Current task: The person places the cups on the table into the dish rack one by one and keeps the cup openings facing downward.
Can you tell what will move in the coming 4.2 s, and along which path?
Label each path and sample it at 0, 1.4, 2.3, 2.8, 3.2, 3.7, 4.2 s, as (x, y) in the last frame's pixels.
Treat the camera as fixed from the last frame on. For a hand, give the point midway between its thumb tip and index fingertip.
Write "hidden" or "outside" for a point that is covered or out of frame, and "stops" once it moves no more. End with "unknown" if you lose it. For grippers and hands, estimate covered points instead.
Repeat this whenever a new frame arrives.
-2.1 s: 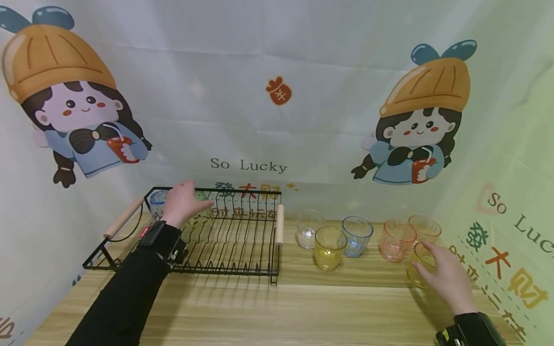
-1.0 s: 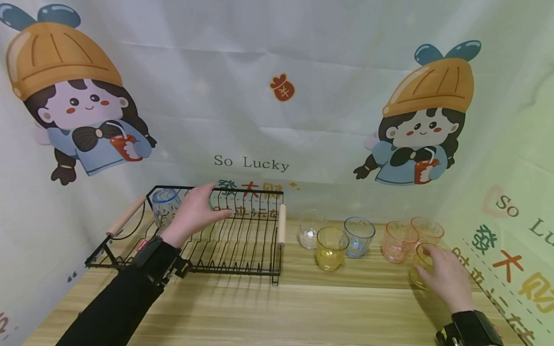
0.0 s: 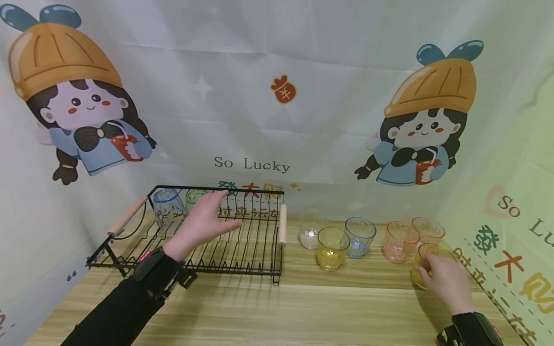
yellow glass cup: (428, 266) (404, 251) (378, 240) (363, 238) (353, 236) (338, 236) (328, 237)
left hand: (231, 204) (242, 212) (258, 222) (265, 226) (270, 228) (276, 233) (281, 234)
right hand: (404, 263) (385, 250) (366, 239) (353, 237) (345, 237) (333, 242) (325, 244)

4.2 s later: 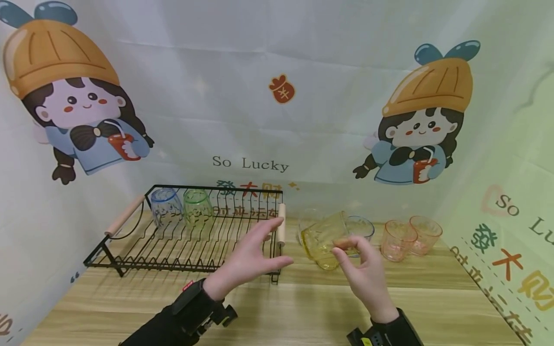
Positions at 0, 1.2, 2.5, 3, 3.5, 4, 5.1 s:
yellow glass cup: (327, 236) (312, 236) (306, 232) (299, 228) (287, 220) (277, 212) (258, 189)
left hand: (280, 234) (294, 233) (287, 229) (280, 222) (269, 213) (262, 206) (246, 181)
right hand: (324, 243) (313, 243) (314, 239) (324, 241) (336, 241) (341, 242) (345, 245)

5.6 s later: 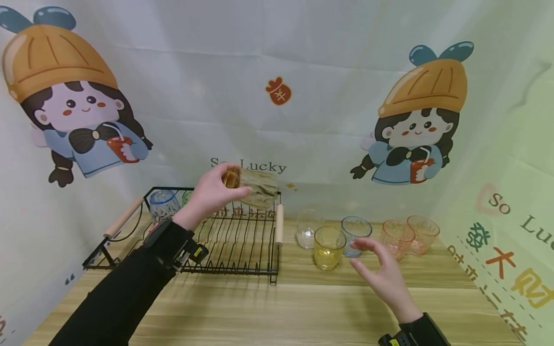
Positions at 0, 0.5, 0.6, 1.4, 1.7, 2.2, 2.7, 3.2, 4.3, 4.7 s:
yellow glass cup: (252, 186) (243, 189) (242, 190) (236, 199) (234, 202) (231, 203) (228, 205) (228, 208) stops
left hand: (241, 177) (234, 180) (233, 180) (230, 188) (229, 189) (228, 189) (228, 193) (229, 196) stops
right hand: (340, 244) (338, 249) (338, 250) (352, 254) (357, 254) (361, 255) (366, 253) (368, 251) (370, 245) (372, 241)

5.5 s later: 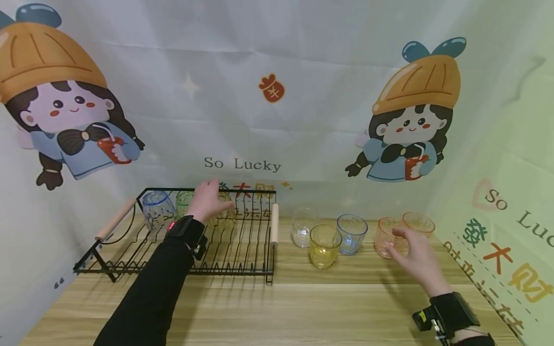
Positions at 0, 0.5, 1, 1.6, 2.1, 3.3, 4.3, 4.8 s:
left hand: (223, 189) (223, 185) (222, 184) (225, 183) (226, 188) (232, 197) (239, 200) (246, 201)

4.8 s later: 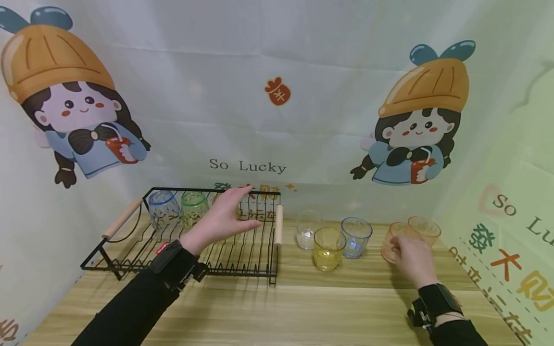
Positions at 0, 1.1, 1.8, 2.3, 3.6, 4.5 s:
pink glass cup: (399, 242) (403, 232) (385, 221) (373, 215) (341, 211) (326, 213)
left hand: (251, 202) (255, 205) (259, 206) (262, 207) (273, 210) (283, 213)
right hand: (378, 241) (382, 234) (368, 227) (359, 224) (334, 220) (325, 224)

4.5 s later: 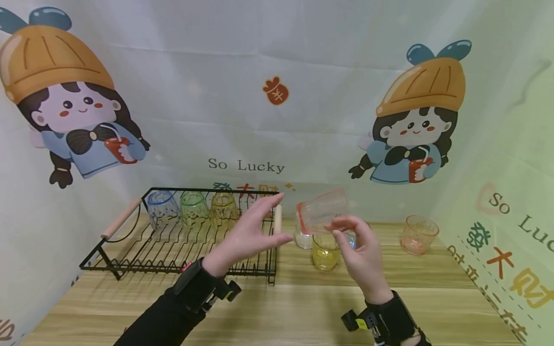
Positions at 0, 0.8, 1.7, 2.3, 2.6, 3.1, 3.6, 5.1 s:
pink glass cup: (323, 211) (312, 213) (308, 214) (303, 216) (299, 216) (291, 213) (281, 208) (259, 189)
left hand: (281, 212) (291, 213) (287, 212) (282, 211) (277, 209) (270, 205) (262, 198) (246, 180)
right hand: (322, 223) (315, 223) (311, 227) (316, 227) (320, 227) (324, 228) (325, 231) (330, 240)

